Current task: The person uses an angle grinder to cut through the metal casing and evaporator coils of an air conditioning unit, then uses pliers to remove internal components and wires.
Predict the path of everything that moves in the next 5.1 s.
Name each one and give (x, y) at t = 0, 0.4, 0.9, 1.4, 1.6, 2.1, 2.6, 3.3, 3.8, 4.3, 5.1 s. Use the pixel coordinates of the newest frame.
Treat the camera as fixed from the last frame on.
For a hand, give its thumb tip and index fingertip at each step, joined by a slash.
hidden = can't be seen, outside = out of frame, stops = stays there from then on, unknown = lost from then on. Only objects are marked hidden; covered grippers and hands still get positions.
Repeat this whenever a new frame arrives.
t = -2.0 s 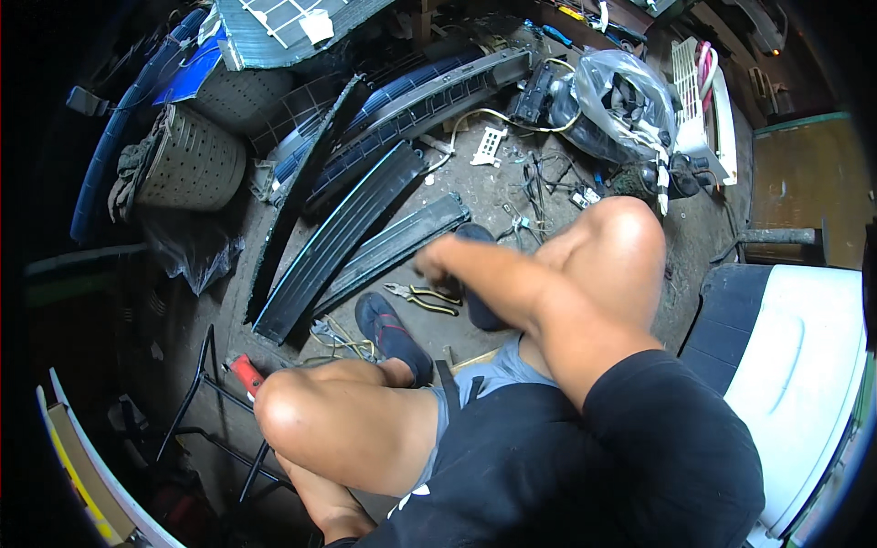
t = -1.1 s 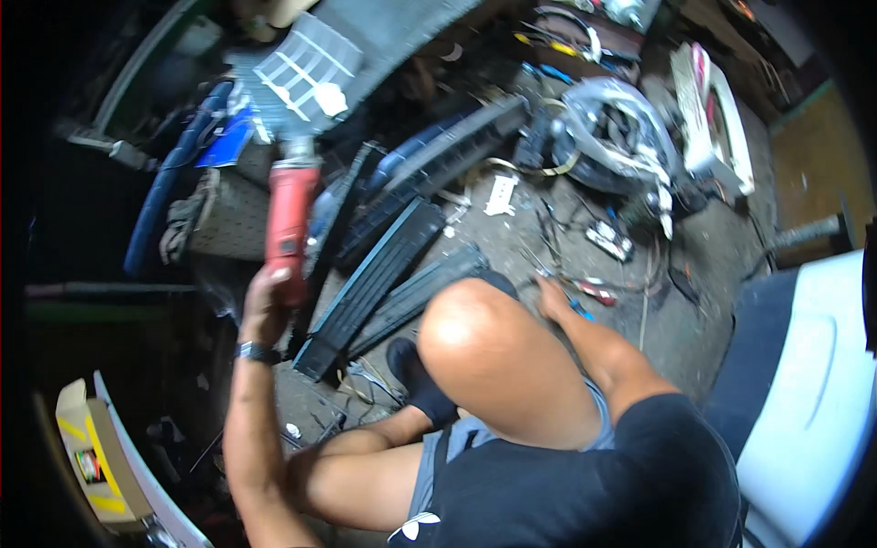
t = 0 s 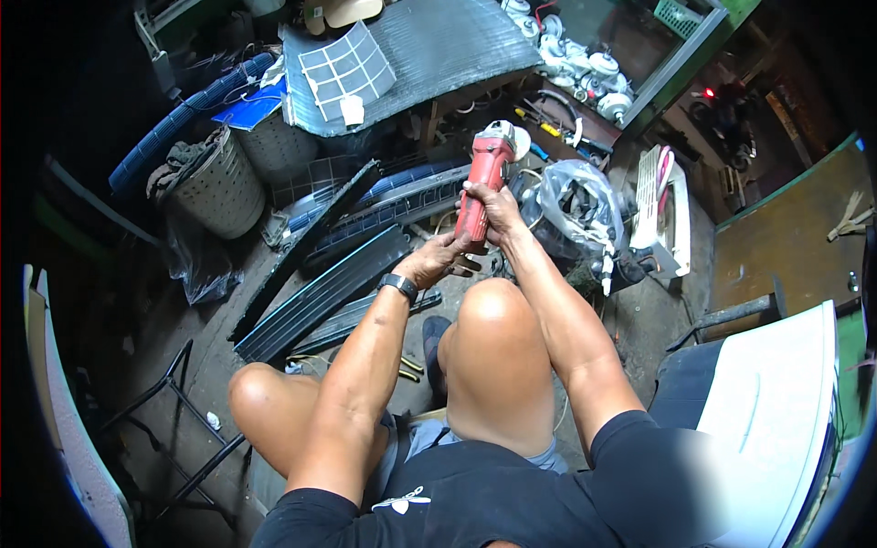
red angle grinder: (484, 185) (472, 192) (471, 209) (489, 242) (478, 261) (463, 297) (458, 299) stops
left hand: (469, 232)/(479, 240) (459, 248)/(461, 250) (473, 275)/(478, 277) (401, 322)/(385, 286) (400, 308)/(386, 279) stops
right hand: (471, 184)/(473, 183) (457, 192)/(462, 194) (457, 219)/(471, 208) (484, 268)/(495, 250) (480, 292)/(494, 267) (464, 326)/(473, 303) (460, 327)/(467, 301) stops

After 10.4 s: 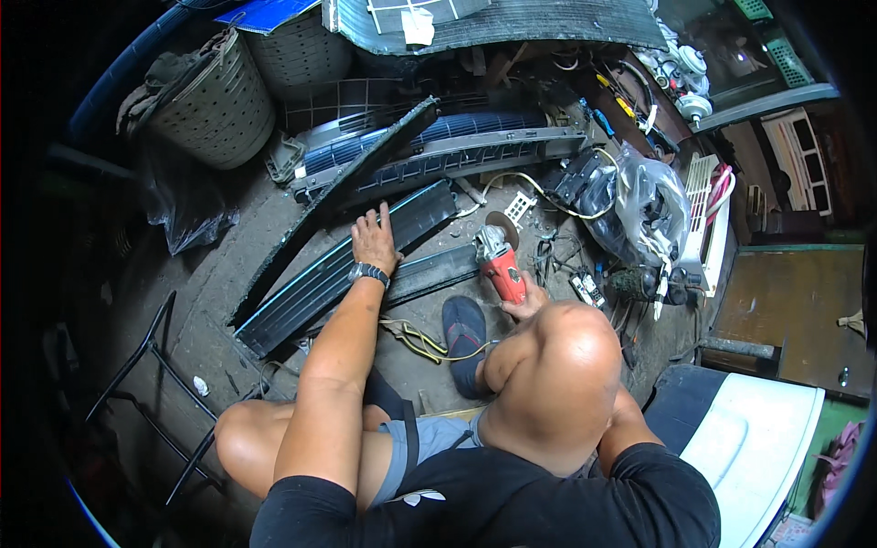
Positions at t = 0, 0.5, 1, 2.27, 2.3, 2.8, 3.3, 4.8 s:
wide dark evaporator coil panel: (345, 266) (355, 284) (353, 290) (355, 296) (356, 296) (349, 301) stops
left hand: (401, 254)/(387, 204) (406, 277)/(395, 225) (408, 283)/(395, 230) (420, 267)/(397, 254) (420, 266)/(398, 254) (422, 264)/(399, 253) stops
right hand: (504, 306)/(518, 275) (505, 353)/(519, 310) (501, 348)/(516, 307) (496, 340)/(511, 301) (496, 337)/(511, 298) (488, 314)/(502, 279) (491, 312)/(504, 279) (494, 309)/(507, 273)

